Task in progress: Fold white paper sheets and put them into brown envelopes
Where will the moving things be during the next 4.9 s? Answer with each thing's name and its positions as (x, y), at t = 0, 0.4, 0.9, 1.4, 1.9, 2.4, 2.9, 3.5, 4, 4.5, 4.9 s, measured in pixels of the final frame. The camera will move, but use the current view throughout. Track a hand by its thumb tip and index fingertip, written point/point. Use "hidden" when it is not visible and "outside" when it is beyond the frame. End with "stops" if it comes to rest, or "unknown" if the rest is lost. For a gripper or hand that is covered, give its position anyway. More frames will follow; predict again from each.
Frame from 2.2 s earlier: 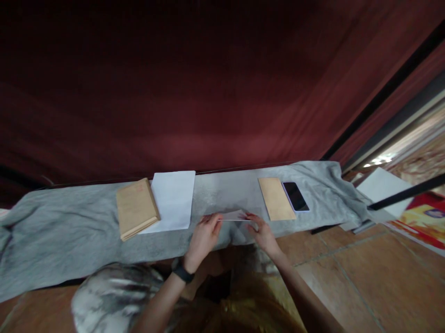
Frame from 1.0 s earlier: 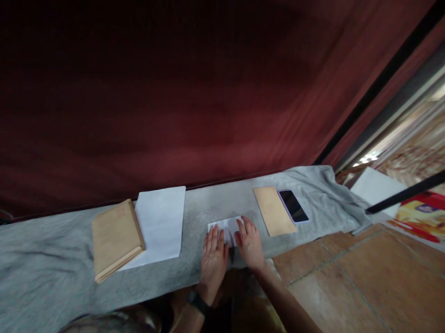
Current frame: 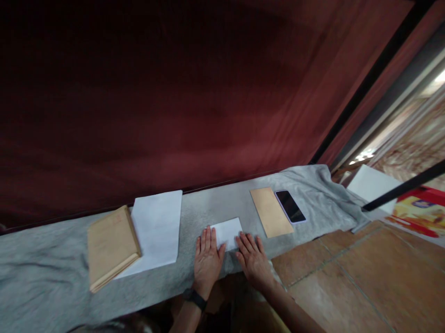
left hand: (223, 245)/(214, 229) (222, 245)/(214, 230) (232, 241)/(229, 226) (235, 267)/(234, 245) (236, 271)/(234, 246) (222, 258)/(216, 241) (226, 244)/(221, 228) (220, 243)/(215, 227) (219, 245)/(211, 230) (224, 263)/(223, 244) (226, 267)/(222, 246)
right hand: (237, 252)/(235, 238) (230, 237)/(229, 224) (236, 237)/(234, 223) (236, 238)/(234, 223) (235, 262)/(232, 243) (235, 261)/(234, 242) (232, 251)/(231, 237) (230, 235)/(232, 222) (231, 236)/(233, 221) (229, 242)/(230, 227) (233, 261)/(234, 241)

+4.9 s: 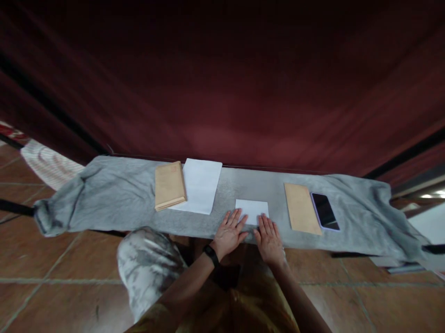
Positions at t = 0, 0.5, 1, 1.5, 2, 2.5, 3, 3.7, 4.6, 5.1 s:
left hand: (247, 234)/(247, 217) (253, 233)/(255, 218) (253, 220)/(251, 205) (243, 215)/(245, 202) (243, 214)/(244, 201) (242, 212)/(236, 199) (257, 224)/(257, 210) (249, 233)/(253, 217) (245, 203)/(249, 201) (243, 213)/(248, 213)
right hand: (254, 232)/(258, 217) (256, 232)/(259, 218) (257, 232)/(259, 218) (246, 213)/(247, 203) (254, 212)/(258, 201) (258, 213)/(263, 202) (260, 216)/(260, 203) (254, 233)/(255, 218) (259, 232)/(262, 217) (271, 231)/(275, 218)

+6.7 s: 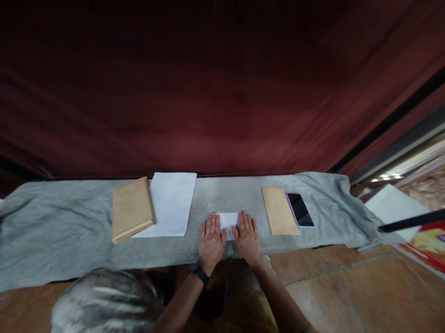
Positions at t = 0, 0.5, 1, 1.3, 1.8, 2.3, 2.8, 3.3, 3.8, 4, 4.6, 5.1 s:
left hand: (223, 232)/(218, 216) (230, 242)/(231, 226) (237, 258)/(235, 234) (235, 259)/(234, 237) (224, 250)/(225, 235) (212, 242)/(222, 236) (208, 222)/(210, 224) (214, 220)/(212, 210) (231, 241)/(230, 225) (231, 240)/(230, 224) (226, 232)/(225, 218) (213, 235)/(210, 221)
right hand: (235, 229)/(240, 215) (237, 231)/(242, 216) (238, 232)/(243, 216) (238, 232)/(243, 217) (237, 232)/(243, 216) (242, 230)/(242, 217) (248, 236)/(242, 221) (245, 231)/(246, 222) (249, 233)/(250, 223) (238, 231)/(239, 219) (235, 231)/(237, 217) (234, 232)/(236, 218)

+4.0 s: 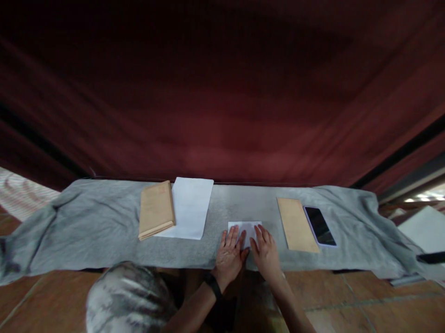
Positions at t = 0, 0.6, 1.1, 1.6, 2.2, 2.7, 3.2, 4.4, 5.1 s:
brown envelope: (156, 209) (156, 209) (156, 209) (156, 207) (154, 210) (189, 209) (194, 207) stops
left hand: (246, 250)/(245, 233) (241, 240)/(241, 226) (229, 242)/(226, 227) (152, 225)/(140, 222) (149, 221)/(144, 227) (203, 225)/(197, 227) (216, 230)/(217, 236) (239, 239)/(236, 223) (238, 240)/(235, 224)

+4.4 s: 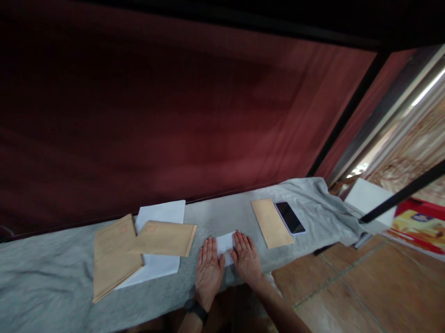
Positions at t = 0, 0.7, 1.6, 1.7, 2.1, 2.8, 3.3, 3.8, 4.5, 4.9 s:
left hand: (221, 257)/(215, 241) (219, 259)/(214, 242) (226, 269)/(226, 251) (224, 271)/(224, 252) (227, 256)/(225, 240) (224, 252)/(225, 239) (221, 238)/(224, 239) (224, 269)/(231, 264) (216, 238)/(216, 237) (229, 262)/(228, 245)
right hand: (232, 251)/(234, 236) (230, 250)/(231, 235) (234, 262)/(232, 246) (236, 267)/(235, 249) (240, 266)/(240, 248) (239, 260)/(238, 248) (248, 251)/(243, 241) (249, 251)/(244, 239) (241, 250)/(239, 250) (247, 246)/(247, 242)

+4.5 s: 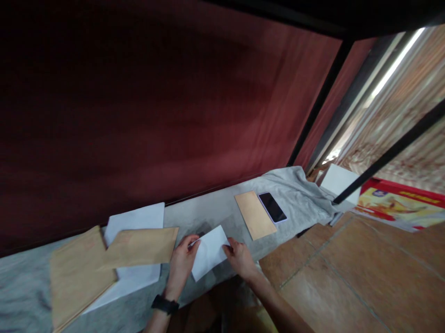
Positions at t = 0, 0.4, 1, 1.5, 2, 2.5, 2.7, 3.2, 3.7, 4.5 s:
brown envelope: (140, 249) (140, 249) (140, 249) (155, 246) (170, 271) (175, 269) (172, 269) (170, 269) (181, 270) (169, 279)
left hand: (198, 239)/(198, 238) (215, 261)/(213, 244) (187, 262)/(186, 249) (182, 262)/(186, 258) (200, 280)/(191, 250) (200, 282)/(195, 242) (202, 280)/(194, 240) (198, 279)/(194, 242) (188, 293)/(183, 251) (176, 295)/(167, 260)
right hand: (226, 246)/(224, 247) (232, 242)/(232, 238) (210, 254)/(209, 236) (206, 247)/(205, 236) (205, 262)/(195, 258) (211, 249)/(210, 244) (211, 250)/(209, 245) (198, 256)/(198, 252) unknown

